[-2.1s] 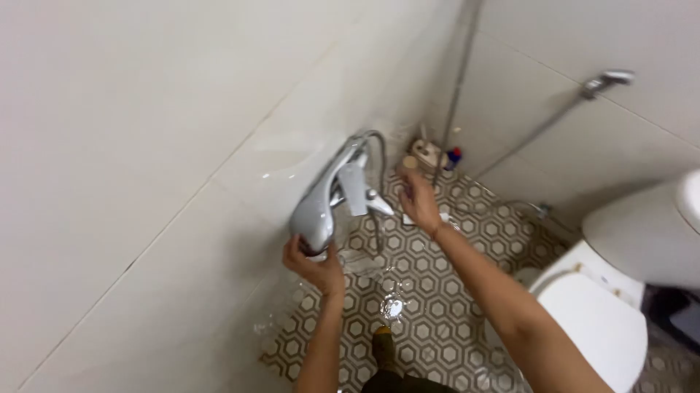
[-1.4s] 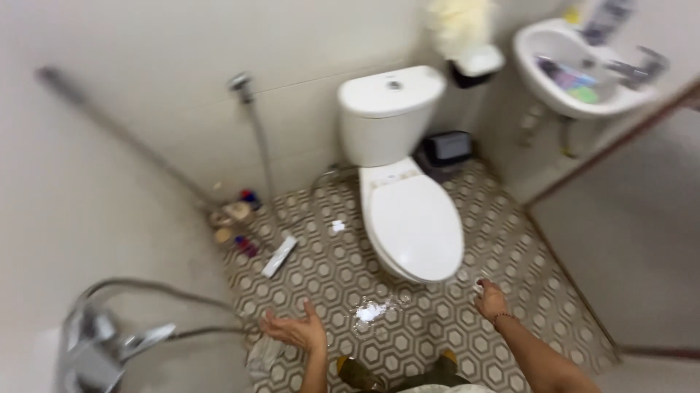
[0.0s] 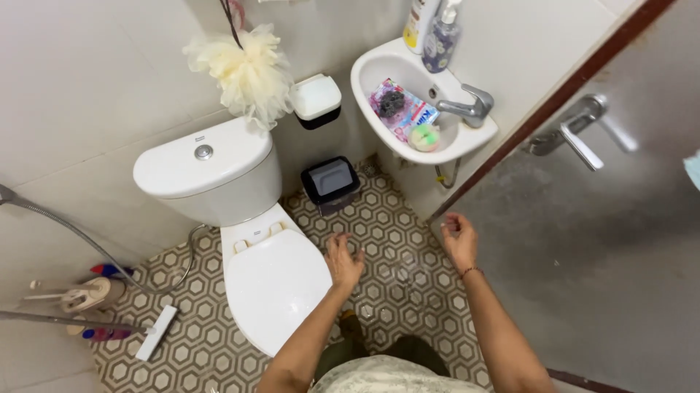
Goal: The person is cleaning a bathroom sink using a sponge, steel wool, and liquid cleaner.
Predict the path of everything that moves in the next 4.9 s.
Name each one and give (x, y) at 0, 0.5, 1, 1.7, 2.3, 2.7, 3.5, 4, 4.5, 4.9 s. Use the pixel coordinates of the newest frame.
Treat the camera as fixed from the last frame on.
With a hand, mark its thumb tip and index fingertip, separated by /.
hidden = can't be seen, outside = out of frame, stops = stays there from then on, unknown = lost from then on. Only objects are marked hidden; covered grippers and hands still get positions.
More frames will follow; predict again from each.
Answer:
pink Klin detergent packet: (404, 112) (404, 112) (404, 112) (404, 112) (388, 97) (383, 92) (487, 56) (490, 65) (480, 51) (479, 50)
gray steel wool scourer: (390, 103) (390, 103) (390, 103) (402, 101) (399, 89) stops
left hand: (361, 249)/(350, 235) (364, 228)/(352, 217) (379, 222)/(366, 214) (371, 126)/(364, 116) (388, 101)/(387, 88) (370, 99)/(368, 89) (410, 86)/(409, 74) (412, 101)/(413, 88) (434, 95)/(435, 82) (437, 75)/(436, 61)
right hand: (444, 226)/(449, 218) (425, 138)/(430, 120) (401, 118)/(405, 105) (398, 105)/(405, 102) (402, 92)/(409, 81) (402, 87)/(406, 87) (482, 12)/(482, 17) (483, 19)/(482, 25) (494, 23)/(476, 12) (496, 25)/(482, 11)

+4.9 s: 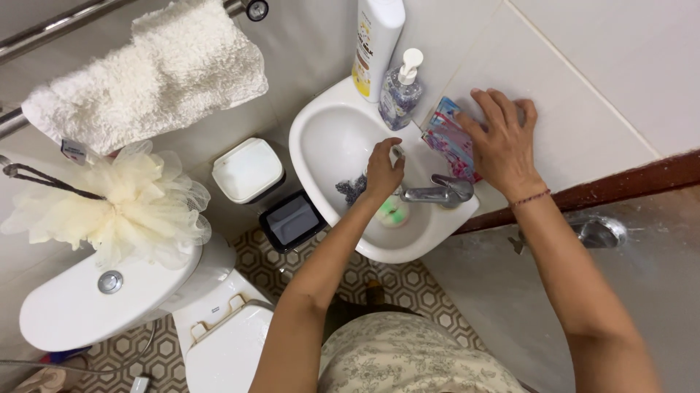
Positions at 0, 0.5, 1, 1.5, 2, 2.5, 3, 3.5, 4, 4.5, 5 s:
pink Klin detergent packet: (455, 140) (475, 148) (498, 158) (489, 172) (481, 189) stops
white and blue scrub brush: (386, 179) (386, 179) (386, 179) (386, 179) (386, 179) (386, 179) (392, 164) (345, 192) (290, 326) outside outside
left hand: (402, 159)/(399, 140) (434, 129)/(432, 120) (468, 127)/(462, 123) (406, 137)/(402, 132) (387, 161)/(385, 152) (379, 185)/(386, 160) (376, 168)/(379, 146) (347, 208)/(325, 189) (300, 326)/(276, 333) outside outside
right hand: (479, 131)/(458, 116) (506, 171)/(527, 144) (528, 184)/(557, 166) (497, 199)/(521, 180) (493, 208)/(502, 209) (445, 225)/(449, 217) (448, 203)/(449, 182) (413, 225)/(407, 219) (311, 295)/(303, 281) outside outside

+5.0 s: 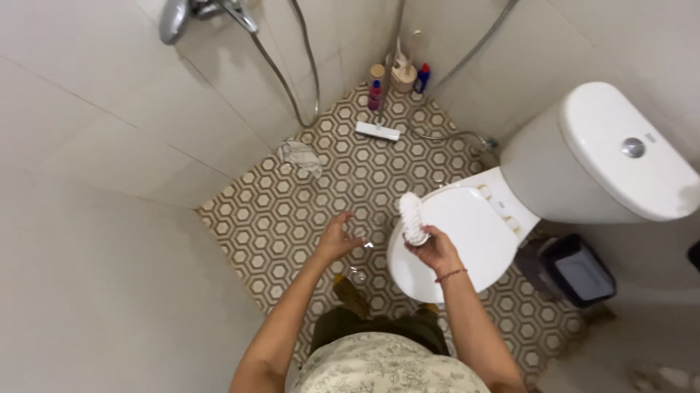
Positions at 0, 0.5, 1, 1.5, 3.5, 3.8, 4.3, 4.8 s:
white and blue scrub brush: (412, 218) (396, 151) (399, 88) (400, 58) (393, 73) stops
left hand: (366, 239)/(352, 211) (326, 188)/(321, 168) (349, 110)/(347, 99) (366, 78)/(365, 74) (365, 97)/(373, 91) (363, 125)/(370, 122) (415, 205)/(426, 203) (527, 350)/(541, 348)
right hand: (422, 224)/(415, 219) (406, 154)/(399, 155) (406, 87)/(399, 95) (404, 55)/(400, 64) (405, 201)/(413, 204) (358, 283)/(363, 284) (323, 343)/(326, 344) unknown

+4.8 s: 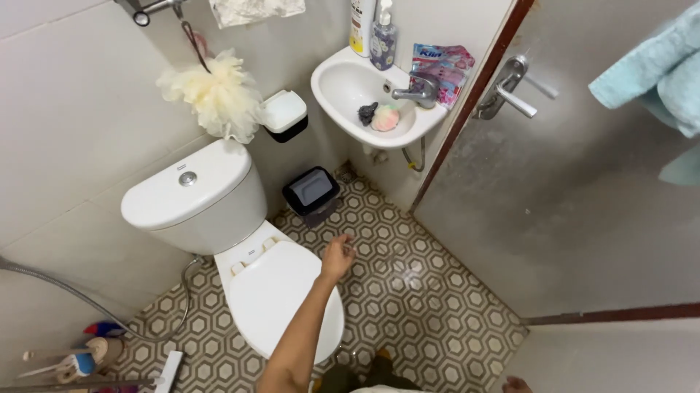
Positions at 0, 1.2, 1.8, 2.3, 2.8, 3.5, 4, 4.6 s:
gray steel wool scourer: (367, 112) (369, 94) (368, 100) (359, 99) (344, 82) (342, 78) (343, 76) (340, 71)
green and pink sponge: (385, 118) (385, 118) (383, 114) (377, 125) (372, 137) (360, 120) (370, 114) (367, 104)
left hand: (354, 247)/(351, 236) (375, 105)/(371, 87) (360, 95)/(359, 90) (357, 104)/(355, 97) (348, 92)/(340, 80) (345, 90)/(338, 79) (345, 86)/(338, 75) (342, 81)/(334, 73)

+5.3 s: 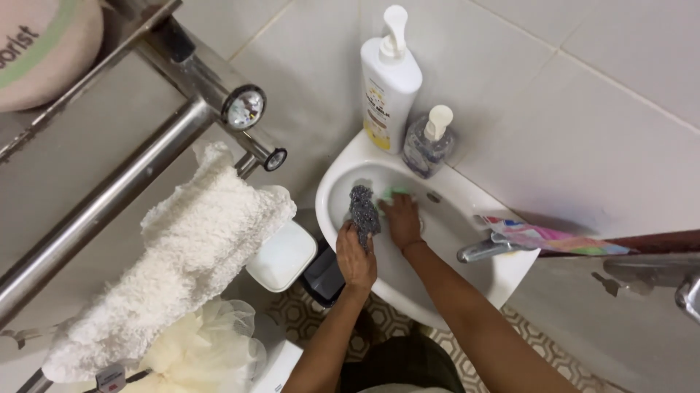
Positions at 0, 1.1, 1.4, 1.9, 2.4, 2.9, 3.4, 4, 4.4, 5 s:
pink Klin detergent packet: (549, 238) (549, 238) (549, 238) (549, 238) (549, 238) (543, 235) (530, 179) (503, 170) (521, 176) (526, 187)
gray steel wool scourer: (363, 211) (371, 216) (371, 217) (371, 220) (373, 227) (435, 263) stops
green and pink sponge: (392, 196) (426, 301) (486, 291) (482, 291) (407, 295) (485, 300) (535, 257) (528, 246) (530, 244) (503, 242)
left hand: (369, 236)/(355, 224) (373, 235)/(362, 223) (371, 237)/(362, 226) (372, 237)/(364, 226) (375, 242)/(366, 226) (502, 268)/(491, 220) (502, 183)/(499, 182) (471, 179)/(463, 174) (496, 171)/(489, 168) (503, 192)/(478, 171)
right hand: (386, 213)/(378, 205) (427, 307)/(420, 295) (471, 305)/(465, 286) (469, 312)/(466, 294) (406, 311)/(396, 294) (489, 305)/(489, 286) (533, 266)/(547, 245) (523, 240)/(524, 229) (525, 239)/(529, 230) (513, 236)/(516, 225)

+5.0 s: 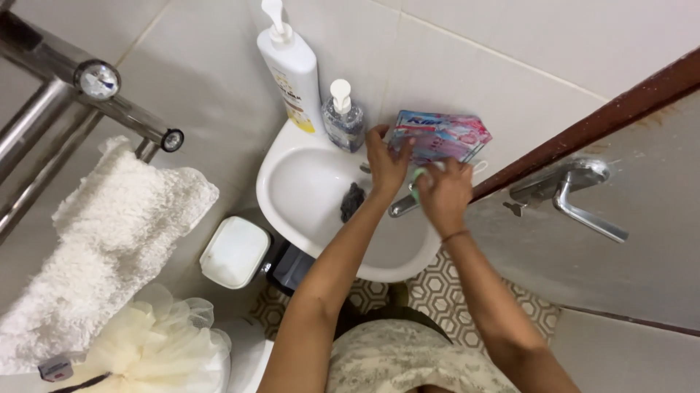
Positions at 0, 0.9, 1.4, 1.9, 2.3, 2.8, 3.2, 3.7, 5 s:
pink Klin detergent packet: (440, 136) (440, 123) (439, 138) (443, 135) (447, 143) (445, 131) (447, 129) (443, 130) (438, 158)
green and pink sponge: (420, 183) (445, 168) (427, 203) (402, 195) (401, 200) (451, 212) (418, 211) (425, 202) (409, 201)
left hand: (413, 140)/(389, 127) (413, 127)/(399, 117) (420, 147)/(413, 134) (419, 160)/(419, 161) (431, 149)/(429, 149) (444, 140)/(429, 137) (435, 135)/(424, 126) (435, 143)/(425, 124) (400, 194)/(413, 171)
right hand: (426, 176)/(428, 167) (446, 165)/(447, 161) (423, 207)/(439, 188) (406, 204)/(412, 189) (408, 207)/(408, 191) (456, 208)/(458, 195) (420, 215)/(434, 203) (415, 211)/(424, 196) (438, 190)/(428, 170)

